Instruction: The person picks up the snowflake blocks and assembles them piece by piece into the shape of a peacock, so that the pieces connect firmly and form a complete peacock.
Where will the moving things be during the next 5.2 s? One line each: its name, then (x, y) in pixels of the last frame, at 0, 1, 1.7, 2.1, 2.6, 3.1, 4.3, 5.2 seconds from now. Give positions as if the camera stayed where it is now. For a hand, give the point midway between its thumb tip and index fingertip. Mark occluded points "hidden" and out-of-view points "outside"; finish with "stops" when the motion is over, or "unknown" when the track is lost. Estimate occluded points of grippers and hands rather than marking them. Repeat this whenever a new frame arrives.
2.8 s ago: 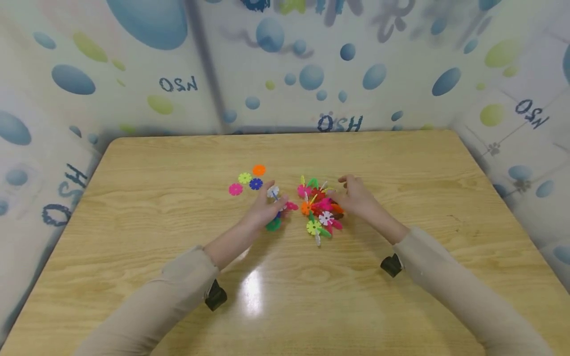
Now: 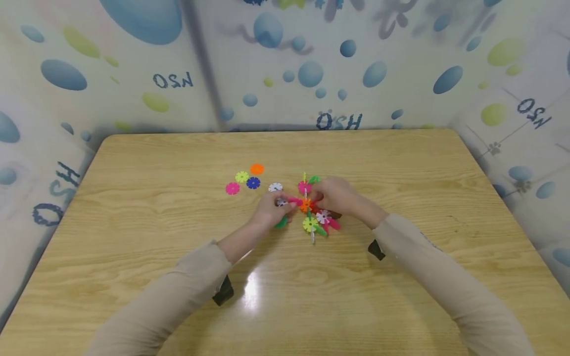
green and dark blue snowflake block pair: (281, 221) (280, 218) (283, 216) (279, 216) (280, 219) (283, 221) (290, 223) (297, 252)
left hand: (291, 203) (288, 202) (293, 199) (289, 200) (289, 203) (291, 205) (292, 204) (275, 206)
right hand: (311, 204) (309, 204) (310, 204) (310, 205) (311, 205) (311, 205) (312, 205) (299, 229)

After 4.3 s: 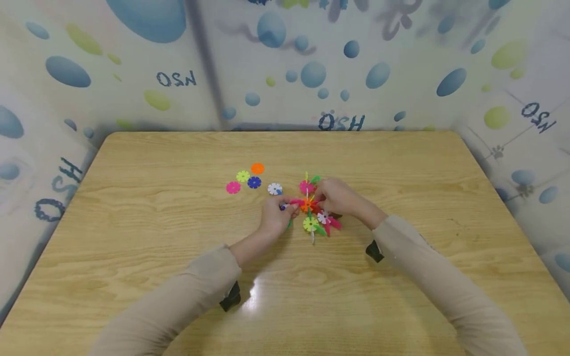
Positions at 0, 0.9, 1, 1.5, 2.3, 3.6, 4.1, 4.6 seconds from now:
large multicolored snowflake block assembly: (317, 208) (322, 201) (322, 201) (324, 204) (327, 206) (328, 200) stops
white and blue snowflake block chain: (279, 196) (281, 196) (282, 196) (284, 200) (290, 212) (293, 213) (296, 217) (296, 218)
green and dark blue snowflake block pair: (290, 223) (297, 252) (299, 254) (300, 262) (300, 248) (313, 234) (317, 237) (318, 237)
pink snowflake block: (297, 202) (299, 203) (300, 203) (303, 206) (310, 214) (312, 211) stops
left hand: (293, 205) (275, 205) (275, 206) (284, 210) (292, 223) (300, 224) (282, 204) (301, 217)
right hand: (313, 205) (299, 229) (298, 235) (305, 252) (301, 247) (306, 226) (306, 228) (311, 229)

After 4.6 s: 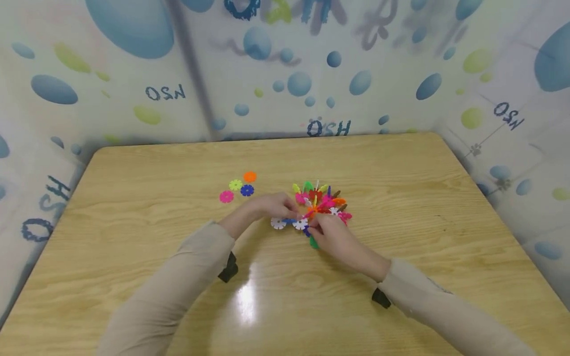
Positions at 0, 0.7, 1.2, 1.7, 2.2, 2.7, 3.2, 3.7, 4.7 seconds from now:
large multicolored snowflake block assembly: (321, 203) (312, 201) (310, 205) (306, 205) (304, 206) (306, 199) (299, 200) stops
white and blue snowflake block chain: (289, 222) (288, 225) (285, 228) (282, 232) (278, 234) (261, 246) (259, 221) (257, 220) (261, 225)
green and dark blue snowflake block pair: (312, 239) (313, 236) (313, 236) (315, 237) (315, 239) (317, 232) (288, 218) (284, 213) (286, 213)
pink snowflake block: (307, 215) (303, 215) (301, 217) (299, 218) (288, 211) (277, 203) (265, 196) (261, 195) (266, 199)
left hand: (294, 221) (290, 223) (288, 225) (289, 221) (294, 227) (279, 231) (267, 205) (265, 207) (267, 217)
right hand: (304, 232) (312, 213) (313, 214) (309, 235) (303, 229) (302, 224) (282, 215) (275, 212) (276, 214)

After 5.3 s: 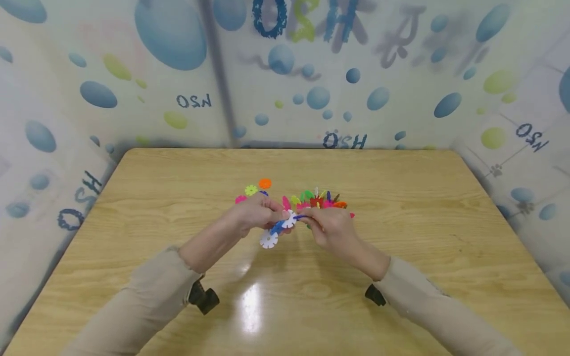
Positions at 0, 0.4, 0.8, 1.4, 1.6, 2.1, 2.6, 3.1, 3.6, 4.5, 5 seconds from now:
white and blue snowflake block chain: (279, 227) (281, 227) (277, 222) (267, 228) (269, 228) (268, 226) (271, 218) (275, 203) (285, 201) (301, 202) (303, 206)
green and dark blue snowflake block pair: (302, 219) (303, 219) (301, 225) (290, 240) (290, 240) (294, 242) (298, 237) (297, 227) (303, 230) (317, 224) (319, 227)
pink snowflake block: (286, 203) (291, 216) (297, 230) (299, 230) (298, 225) (293, 216) (296, 211) (301, 203) (311, 204) (325, 204) (327, 206)
left hand: (285, 220) (286, 221) (280, 215) (274, 223) (275, 223) (277, 220) (277, 205) (276, 207) (289, 209) (302, 207) (305, 209)
right hand: (294, 218) (294, 220) (292, 219) (295, 233) (293, 225) (291, 220) (293, 215) (299, 208) (308, 209) (328, 203) (330, 209)

